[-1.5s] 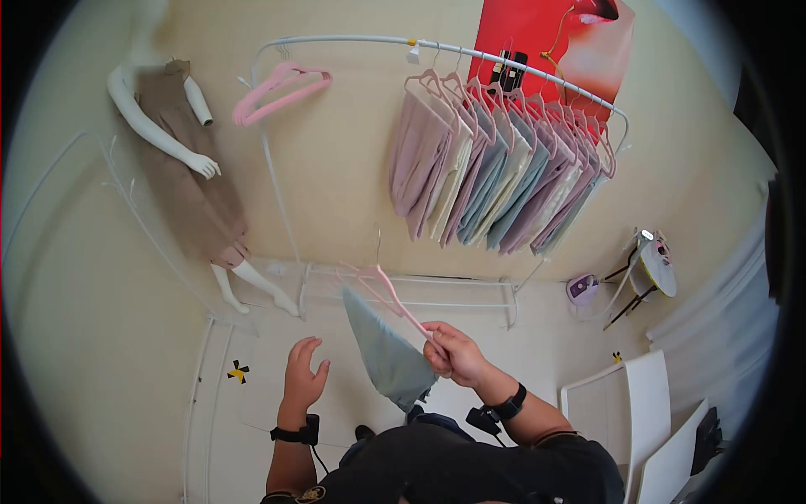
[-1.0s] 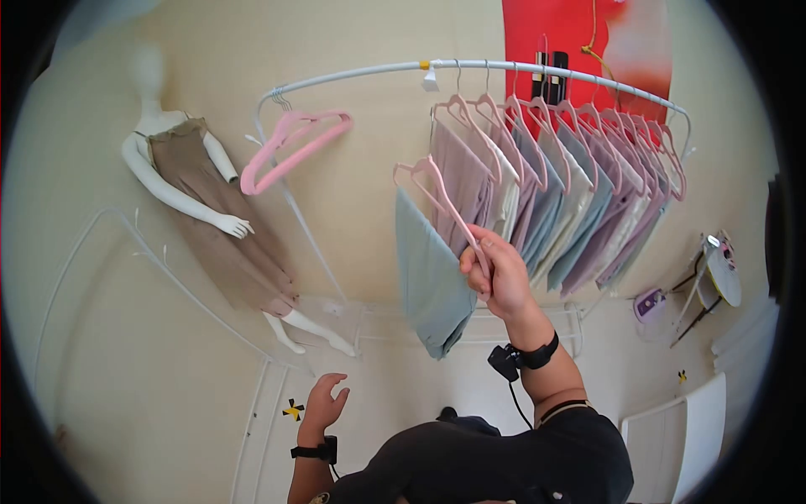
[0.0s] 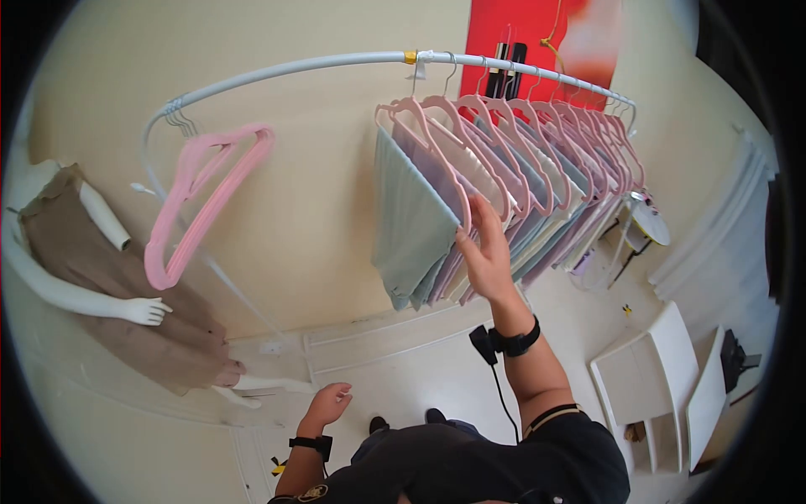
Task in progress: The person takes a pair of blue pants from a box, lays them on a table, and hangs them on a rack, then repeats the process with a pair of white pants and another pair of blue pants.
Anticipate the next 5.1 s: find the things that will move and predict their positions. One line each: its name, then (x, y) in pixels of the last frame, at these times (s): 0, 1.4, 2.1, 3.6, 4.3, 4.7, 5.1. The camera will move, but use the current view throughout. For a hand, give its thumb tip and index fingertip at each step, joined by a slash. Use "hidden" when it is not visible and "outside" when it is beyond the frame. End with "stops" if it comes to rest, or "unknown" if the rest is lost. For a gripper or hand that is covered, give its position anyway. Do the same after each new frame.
light blue pants: (411, 227) (407, 249) stops
left hand: (351, 397)/(349, 387) (471, 474)/(463, 472) (589, 466)/(585, 465) outside unknown
right hand: (461, 235)/(473, 199) outside outside unknown

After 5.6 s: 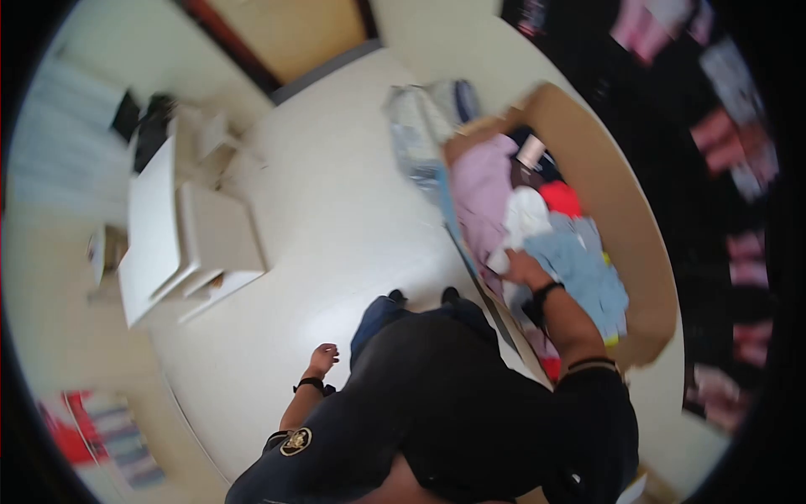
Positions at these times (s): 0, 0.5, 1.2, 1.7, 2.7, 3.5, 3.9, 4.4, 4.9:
white pants: (523, 224) (533, 226) (164, 294) (247, 406) (223, 415) (239, 401) (232, 408) (248, 396) (258, 400)
left hand: (336, 347)/(338, 346) (373, 389)/(376, 390) (232, 376)/(228, 347) (221, 419)/(221, 397) (199, 440)/(195, 436) (233, 418)/(229, 408) (239, 426)/(212, 417) (261, 428)/(237, 417) (262, 428)/(237, 417)
right hand: (498, 277)/(508, 249) (523, 218)/(529, 204) (201, 393)/(182, 387) (227, 424)/(217, 417) (212, 382)/(199, 374) (241, 415)/(220, 399) (254, 427)/(222, 411) (228, 389)/(228, 380) (233, 380)/(233, 380)

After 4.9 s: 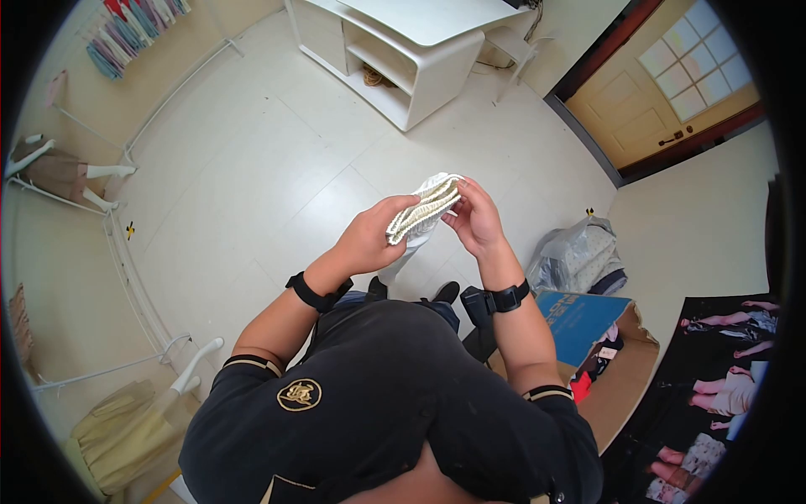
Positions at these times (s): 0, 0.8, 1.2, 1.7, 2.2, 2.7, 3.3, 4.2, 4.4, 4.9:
white pants: (422, 214) (438, 209) (457, 197) (483, 178) (491, 168) (481, 178) (471, 172) (483, 157) (480, 157) (466, 145)
left hand: (403, 236)/(417, 199) (417, 212)/(419, 188) (449, 182)/(452, 171) (509, 129)/(509, 126) (511, 114)/(510, 112) (503, 136)/(498, 135) (495, 121)/(487, 122) (513, 104)/(509, 99) (506, 96)/(501, 93) (486, 77)/(482, 75)
right hand: (460, 182)/(449, 178) (475, 191)/(479, 179) (502, 169)/(513, 150) (462, 235)/(473, 226) (500, 227)/(504, 228) (457, 245)/(456, 244) (448, 241)/(454, 246) (465, 226)/(473, 228) (467, 226)/(470, 229) (441, 227)/(441, 224)

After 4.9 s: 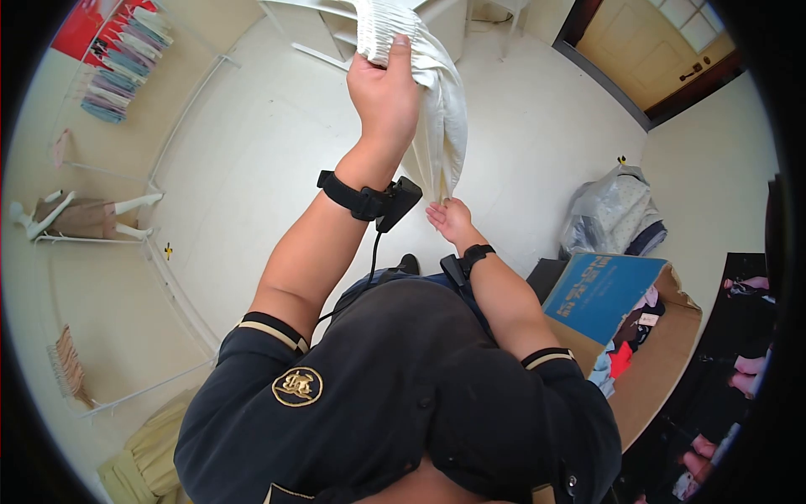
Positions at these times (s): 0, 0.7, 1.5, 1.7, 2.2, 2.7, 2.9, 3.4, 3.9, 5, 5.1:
white pants: (437, 111) (384, 107) (294, 188) (304, 186) (339, 139) (325, 100) (299, 90) (289, 53) outside outside outside
left hand: (399, 36)/(401, 34) (297, 62)/(305, 52) (169, 189)/(176, 169) (181, 173)/(192, 156) (216, 95)/(225, 89) (194, 127)/(203, 124) (178, 121)/(186, 118) (195, 45)/(202, 42) outside outside outside
right hand: (445, 200)/(446, 197) (446, 175)/(442, 172) (459, 187)/(458, 187) (476, 193)/(471, 189) (505, 162)/(496, 157) (468, 60)/(466, 64) (441, 47)/(435, 49) (475, 35)/(476, 40) outside outside outside

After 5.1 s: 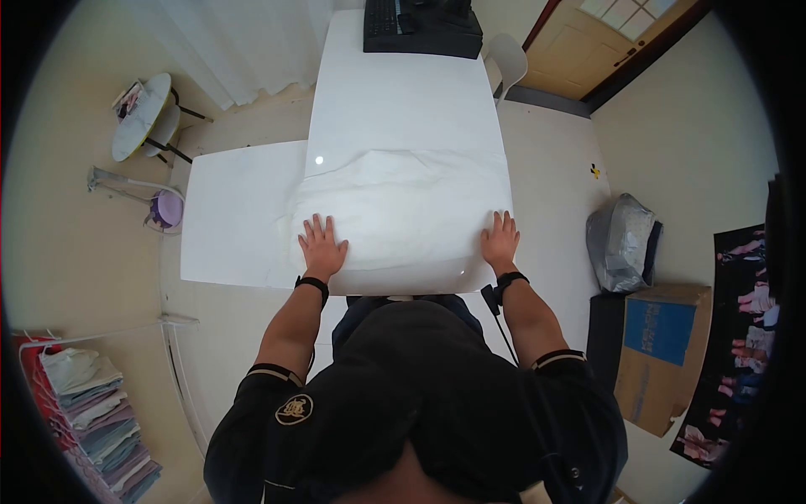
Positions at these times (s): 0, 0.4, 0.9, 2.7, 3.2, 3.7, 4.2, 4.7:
left hand: (345, 243)/(330, 218) (349, 282)/(330, 261) (344, 388)/(334, 387) (321, 435)/(326, 432) (279, 496)/(283, 493) (283, 495)/(287, 492) outside unknown

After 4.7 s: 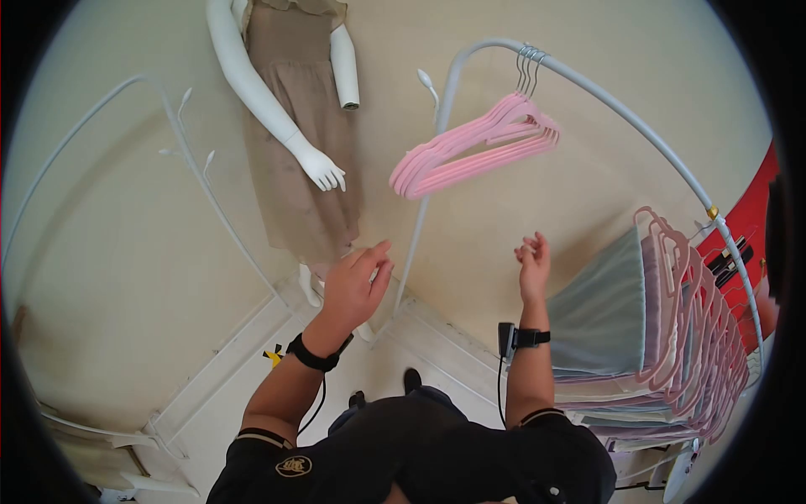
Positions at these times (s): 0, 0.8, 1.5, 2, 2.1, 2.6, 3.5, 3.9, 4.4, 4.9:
pink hanger: hidden (485, 143) (500, 141) (510, 190) (492, 199) (402, 379) outside hidden hidden hidden
left hand: (388, 269)/(387, 247) (404, 179)/(394, 156) (396, 165)/(389, 156) (372, 190)/(363, 183) (336, 205)/(331, 191) (310, 299)/(314, 288) outside unknown
right hand: (524, 248)/(534, 234) (562, 170)/(564, 163) (579, 178)/(584, 173) (575, 205)/(586, 200) (565, 218)/(576, 213) (474, 419)/(480, 422) outside unknown

